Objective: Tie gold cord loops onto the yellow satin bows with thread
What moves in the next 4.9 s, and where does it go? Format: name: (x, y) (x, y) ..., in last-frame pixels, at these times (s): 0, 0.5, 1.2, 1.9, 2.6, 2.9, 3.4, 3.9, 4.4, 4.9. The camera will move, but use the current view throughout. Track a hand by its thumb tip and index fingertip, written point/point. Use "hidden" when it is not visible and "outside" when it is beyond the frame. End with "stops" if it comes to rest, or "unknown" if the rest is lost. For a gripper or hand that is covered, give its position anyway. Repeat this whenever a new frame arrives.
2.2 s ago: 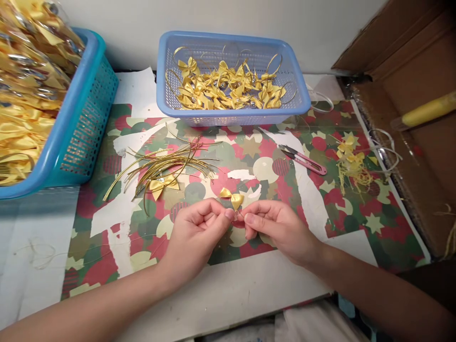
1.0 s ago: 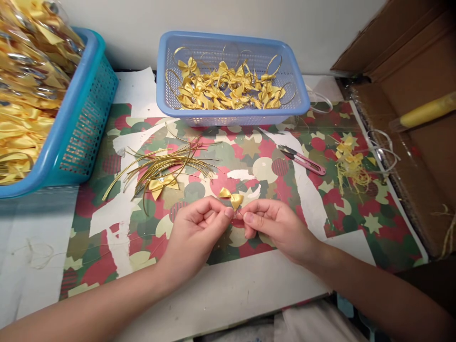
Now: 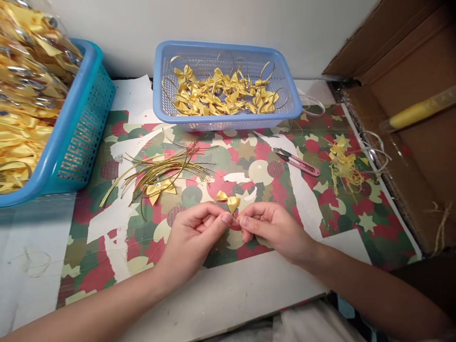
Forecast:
thin yellow thread: (235, 219) (235, 219) (235, 218) (233, 217) (237, 217) (236, 217) (235, 220) (238, 229) (237, 226) (234, 233)
left hand: (233, 213)/(227, 230) (234, 214)/(228, 230) (232, 213)/(226, 228) (231, 212)/(228, 225) (235, 214)/(230, 226) (234, 213)/(230, 226) (231, 217)/(232, 226) (238, 228)/(236, 238) outside (232, 237)/(230, 247)
right hand: (236, 218)/(239, 230) (237, 218)/(242, 231) (238, 218)/(244, 232) (238, 218)/(240, 229) (239, 218)/(241, 229) (238, 218)/(241, 229) (236, 221)/(239, 230) (233, 236)/(234, 234) (231, 240)/(234, 234) (242, 234)/(236, 235)

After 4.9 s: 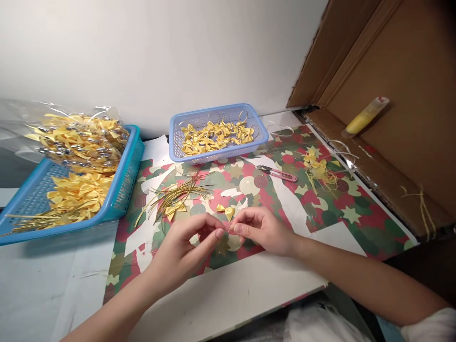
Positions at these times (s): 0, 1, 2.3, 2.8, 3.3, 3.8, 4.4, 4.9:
left hand: (223, 229)/(225, 240) (229, 231)/(232, 231) (221, 242)/(217, 246) (225, 236)/(231, 235) (222, 231)/(230, 235) (222, 240)/(232, 237) (244, 296)/(243, 273) (227, 231)/(231, 235)
right hand: (231, 228)/(230, 233) (232, 230)/(234, 222) (233, 232)/(235, 236) (231, 232)/(237, 237) (230, 232)/(237, 236) (233, 228)/(239, 233) (230, 231)/(236, 231) (231, 231)/(237, 235)

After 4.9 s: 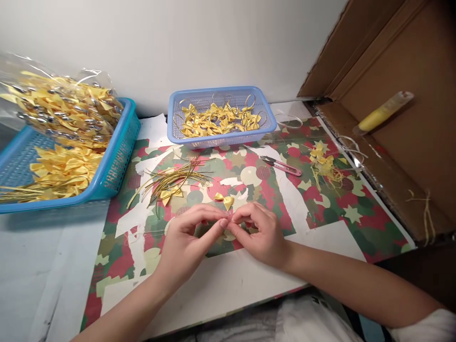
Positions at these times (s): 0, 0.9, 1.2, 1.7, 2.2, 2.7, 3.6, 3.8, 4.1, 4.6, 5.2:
thin yellow thread: (228, 221) (222, 220) (223, 220) (222, 221) (225, 224) (223, 223) (223, 241) (225, 238) (219, 231) (221, 202) (229, 200)
left hand: (225, 221)/(229, 225) (218, 222)/(223, 223) (218, 222)/(221, 226) (219, 225)/(222, 227) (220, 226)/(223, 233) (219, 224)/(222, 231) (226, 239)/(223, 251) (227, 237)/(224, 249) (220, 229)/(216, 241) (222, 204)/(216, 214) (229, 198)/(227, 213)
right hand: (229, 221)/(235, 226) (216, 233)/(226, 230) (226, 230)/(226, 227) (227, 232)/(226, 229) (232, 226)/(232, 235) (227, 223)/(228, 231) (260, 212)/(260, 213) (265, 204)/(266, 206) (263, 200)/(267, 207) (242, 186)/(247, 189) (233, 195)/(230, 196)

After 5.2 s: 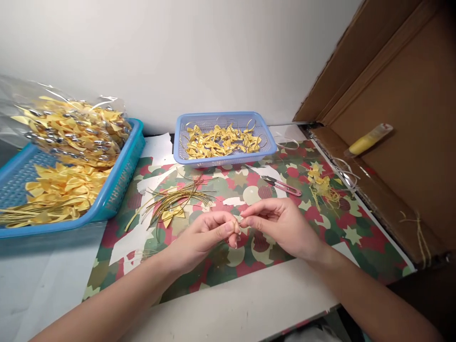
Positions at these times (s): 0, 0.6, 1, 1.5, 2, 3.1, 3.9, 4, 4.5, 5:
thin yellow thread: (237, 224) (240, 221) (242, 223) (241, 224) (241, 223) (242, 229) (221, 239) (220, 234) (221, 196) (192, 199)
left hand: (238, 223)/(234, 238) (242, 220)/(235, 242) (245, 223)/(237, 243) (245, 224)/(238, 245) (245, 224)/(238, 244) (246, 227)/(240, 247) (219, 194)/(218, 203) (215, 192)/(215, 200) (198, 188)/(201, 197) (191, 194)/(196, 201)
right hand: (241, 220)/(238, 219) (249, 220)/(249, 229) (249, 223)/(249, 232) (248, 222)/(247, 232) (246, 222)/(246, 232) (241, 224)/(244, 230) (228, 279)/(230, 284) (231, 266)/(234, 270) (241, 214)/(242, 212) (181, 209)/(194, 214)

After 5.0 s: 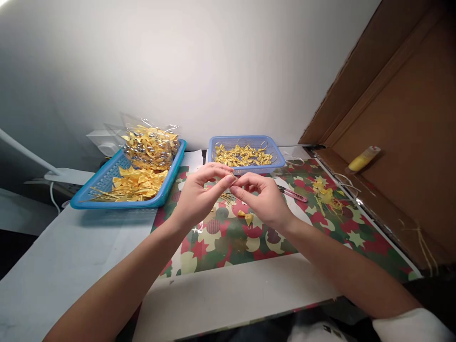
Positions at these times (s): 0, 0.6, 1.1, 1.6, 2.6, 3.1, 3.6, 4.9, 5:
thin yellow thread: (234, 181) (233, 180) (231, 181) (229, 183) (229, 180) (233, 183) (232, 177) (215, 181) (215, 181)
left hand: (235, 177)/(235, 183) (228, 172)/(226, 178) (227, 170)/(226, 176) (225, 170)/(225, 175) (220, 167)/(219, 172) (216, 165)/(217, 169) (216, 165)/(216, 170) stops
right hand: (228, 186)/(232, 193) (242, 187)/(244, 192) (237, 191)/(238, 195) (232, 198)/(234, 200) (244, 189)/(246, 193) (252, 200)/(259, 209) (249, 188)/(250, 190) (212, 194)/(213, 198) (213, 195)/(215, 198)

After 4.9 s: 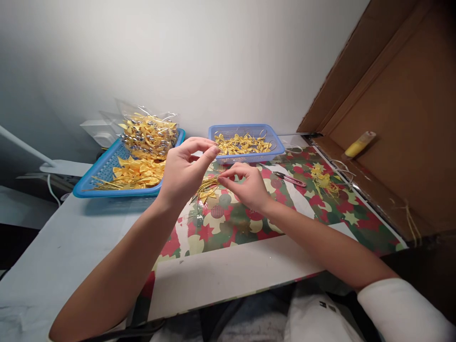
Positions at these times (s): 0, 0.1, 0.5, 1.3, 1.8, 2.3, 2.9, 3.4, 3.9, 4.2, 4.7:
thin yellow thread: (219, 164) (219, 164) (221, 166) (233, 164) (231, 164) (238, 167) (238, 171) (242, 167) (241, 174) (238, 178) (229, 173)
left hand: (220, 149)/(220, 155) (220, 148)/(220, 155) (218, 148)/(218, 155) (217, 154)/(217, 161) (218, 154)/(217, 160) (223, 160)/(222, 164) (220, 161)/(222, 161) (221, 164)/(220, 161) (219, 161)/(217, 162) (219, 159)/(218, 158) (216, 156)/(213, 154)
right hand: (216, 178)/(217, 182) (217, 179)/(218, 182) (223, 183)/(227, 188) (246, 182)/(254, 190) (243, 184)/(251, 191) (249, 178)/(256, 185) (252, 189)/(258, 197) (257, 181)/(266, 186) (260, 194)/(267, 202) (254, 200)/(257, 205) (242, 193)/(241, 190)

